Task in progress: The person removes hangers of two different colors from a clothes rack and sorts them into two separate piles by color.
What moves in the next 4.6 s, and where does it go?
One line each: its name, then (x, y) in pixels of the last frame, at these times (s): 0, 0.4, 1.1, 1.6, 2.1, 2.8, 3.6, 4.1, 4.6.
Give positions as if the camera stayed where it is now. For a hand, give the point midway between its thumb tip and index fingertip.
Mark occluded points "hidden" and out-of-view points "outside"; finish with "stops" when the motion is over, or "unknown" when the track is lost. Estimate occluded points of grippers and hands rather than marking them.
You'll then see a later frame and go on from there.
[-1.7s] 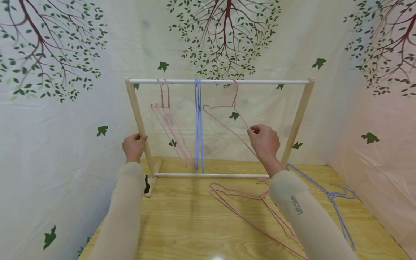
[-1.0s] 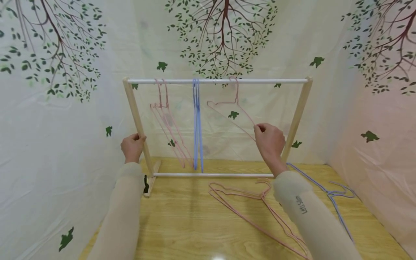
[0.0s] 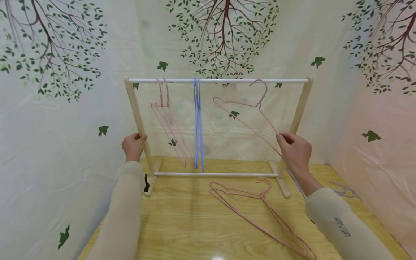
pink wire hanger: (255, 123) (255, 140) (255, 182) (247, 201) (252, 204) (223, 208) stops
right hand: (279, 134) (286, 156) (280, 196) (272, 213) (277, 211) (278, 209) (254, 168) (229, 135) (205, 126)

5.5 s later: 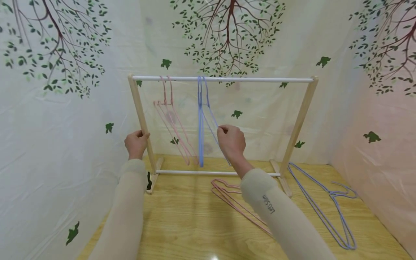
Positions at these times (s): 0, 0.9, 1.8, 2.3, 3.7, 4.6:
blue wire hanger: (214, 128) (235, 132) (292, 155) (322, 170) (313, 194) (310, 214)
right hand: (219, 127) (251, 141) (317, 177) (350, 190) (339, 208) (345, 208)

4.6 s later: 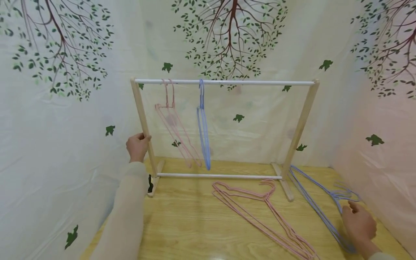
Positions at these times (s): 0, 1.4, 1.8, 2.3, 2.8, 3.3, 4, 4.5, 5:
blue wire hanger: (205, 131) (205, 131) (205, 131) (205, 132) (211, 132) (220, 129) (238, 121) (260, 145) (290, 157)
right hand: (350, 204) (260, 135) (234, 126) (208, 128) (214, 131) (226, 129) (252, 129) (281, 157) (312, 174)

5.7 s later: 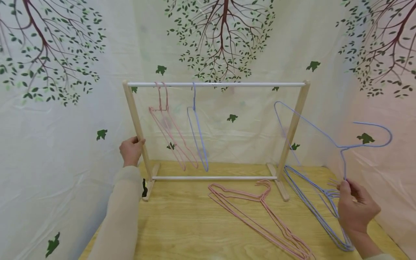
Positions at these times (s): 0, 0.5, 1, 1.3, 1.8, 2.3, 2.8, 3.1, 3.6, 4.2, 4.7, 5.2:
blue wire hanger: (318, 165) (353, 170) (344, 173) (331, 178) (319, 191) (316, 193) (313, 200) stops
right hand: (346, 179) (372, 185) (365, 187) (352, 192) (335, 198) (335, 200) (336, 205) (332, 200) (310, 181) (259, 147) (210, 132) (204, 134)

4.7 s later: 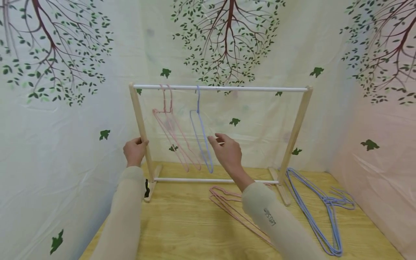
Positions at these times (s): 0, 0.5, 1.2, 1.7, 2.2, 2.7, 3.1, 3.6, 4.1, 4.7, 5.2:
blue wire hanger: (202, 135) (204, 135) (205, 131) (215, 126) (230, 125) (254, 137) (271, 144) (300, 151) (333, 149) (347, 156) (346, 167)
right hand: (213, 135) (208, 137) (218, 133) (228, 133) (247, 140) (272, 152) (292, 161) (322, 171) (349, 171) (364, 176) (361, 187)

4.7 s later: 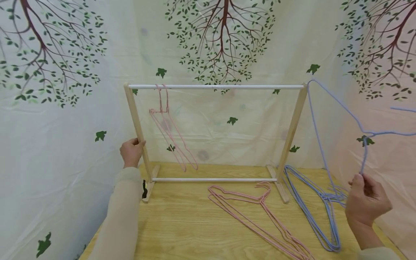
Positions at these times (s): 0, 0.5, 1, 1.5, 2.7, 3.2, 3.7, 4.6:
blue wire hanger: (344, 153) (343, 164) (320, 187) (314, 195) (317, 200) stops
pink wire hanger: (175, 134) (175, 134) (175, 134) (175, 134) (175, 134) (175, 134) (175, 134) (180, 127)
right hand: (361, 173) (358, 183) (333, 197) (328, 203) (278, 169) (226, 145) (187, 136) (195, 134)

